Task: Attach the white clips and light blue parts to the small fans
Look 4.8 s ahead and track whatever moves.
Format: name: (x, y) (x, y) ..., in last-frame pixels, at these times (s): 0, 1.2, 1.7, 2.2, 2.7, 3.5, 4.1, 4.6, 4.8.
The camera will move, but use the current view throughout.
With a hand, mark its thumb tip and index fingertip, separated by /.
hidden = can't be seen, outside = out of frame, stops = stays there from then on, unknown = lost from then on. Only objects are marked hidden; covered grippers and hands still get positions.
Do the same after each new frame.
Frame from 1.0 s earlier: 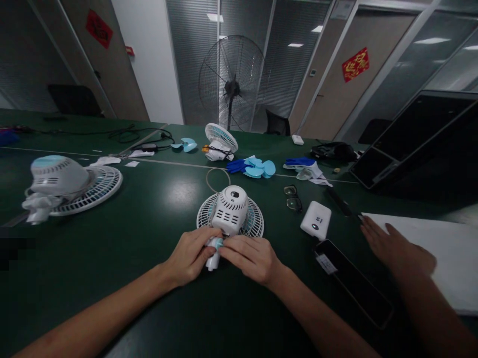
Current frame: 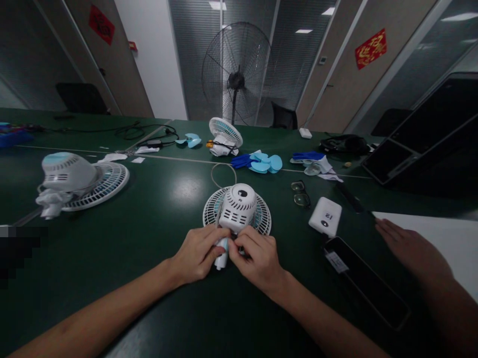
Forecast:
right hand: (231, 241)/(236, 252) (234, 248)/(232, 240) (233, 250)/(229, 240) (232, 251)/(229, 240) (232, 248)/(233, 247) (233, 244)/(236, 253) (232, 245)/(236, 251) (232, 254)/(231, 243) (231, 250)/(237, 248)

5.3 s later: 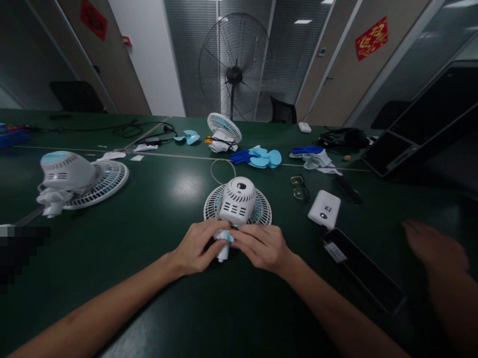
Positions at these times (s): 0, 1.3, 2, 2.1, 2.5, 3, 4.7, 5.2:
right hand: (237, 244)/(231, 235) (237, 237)/(241, 245) (234, 240)/(237, 243) (235, 239)/(239, 245) (239, 242)/(229, 240) (232, 247)/(235, 239) unknown

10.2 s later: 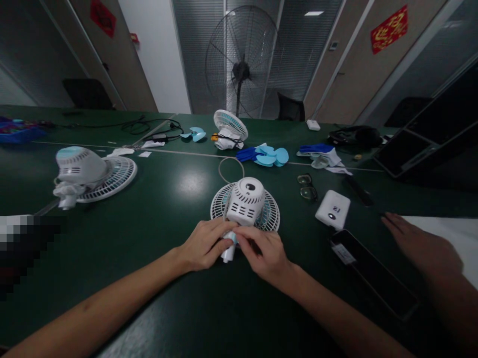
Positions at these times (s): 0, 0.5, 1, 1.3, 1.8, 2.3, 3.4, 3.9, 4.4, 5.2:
light blue knob: (233, 239) (234, 239) (234, 240) (234, 235) (234, 235) (235, 236) (233, 235) (233, 239) (230, 234) (230, 226)
left hand: (231, 243)/(240, 230) (232, 244)/(240, 232) (232, 243)/(239, 231) (230, 242)/(238, 231) (231, 242)/(239, 232) (232, 243)/(240, 232) (231, 243)/(239, 230) (232, 243)/(239, 232) (231, 244)/(240, 230) (230, 233)/(235, 220)

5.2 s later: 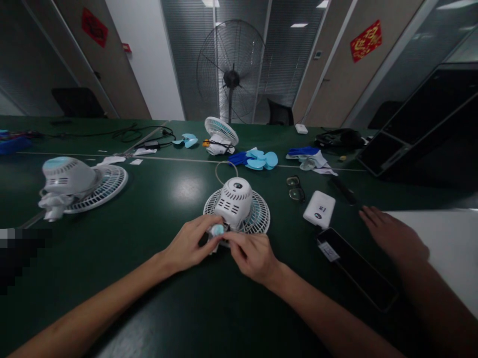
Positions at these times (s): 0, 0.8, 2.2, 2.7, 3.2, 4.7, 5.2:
small white fan with open motor top: (235, 207) (168, 159) stops
small white fan with light blue cap: (78, 185) (78, 185) (86, 185) (147, 190) (225, 197) (230, 194) (231, 192)
light blue knob: (217, 230) (161, 166) (183, 159) stops
white knob bolt: hidden hidden (127, 205) (127, 205) hidden (242, 217) (236, 222)
left hand: (219, 237)/(224, 224) (161, 168)/(154, 160) (88, 198)/(63, 195) unknown
right hand: (232, 243)/(223, 236) (233, 238)/(223, 237) (231, 240)/(221, 239) (232, 234)/(223, 232) (254, 217)/(250, 192) (239, 218)/(233, 212) (238, 226)/(232, 216)

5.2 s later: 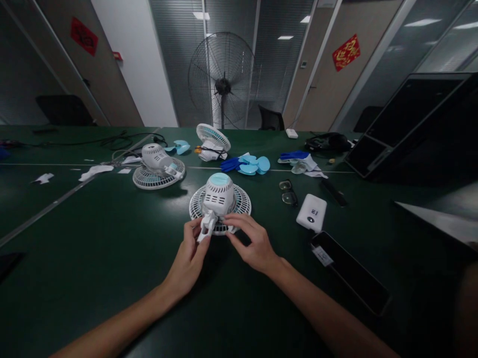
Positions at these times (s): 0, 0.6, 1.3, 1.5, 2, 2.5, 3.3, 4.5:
left hand: (209, 234)/(206, 222) (212, 238)/(210, 227) (215, 240)/(214, 227) (215, 244)/(215, 231) (216, 241)/(222, 225) (222, 242)/(227, 223) (220, 240)/(226, 224) (218, 240)/(224, 226)
right hand: (231, 234)/(223, 224) (230, 231)/(224, 221) (225, 229)/(221, 223) (226, 231)/(223, 225) (224, 233)/(222, 229) (225, 229)/(228, 235) (234, 234)/(225, 228) (223, 232)/(228, 239)

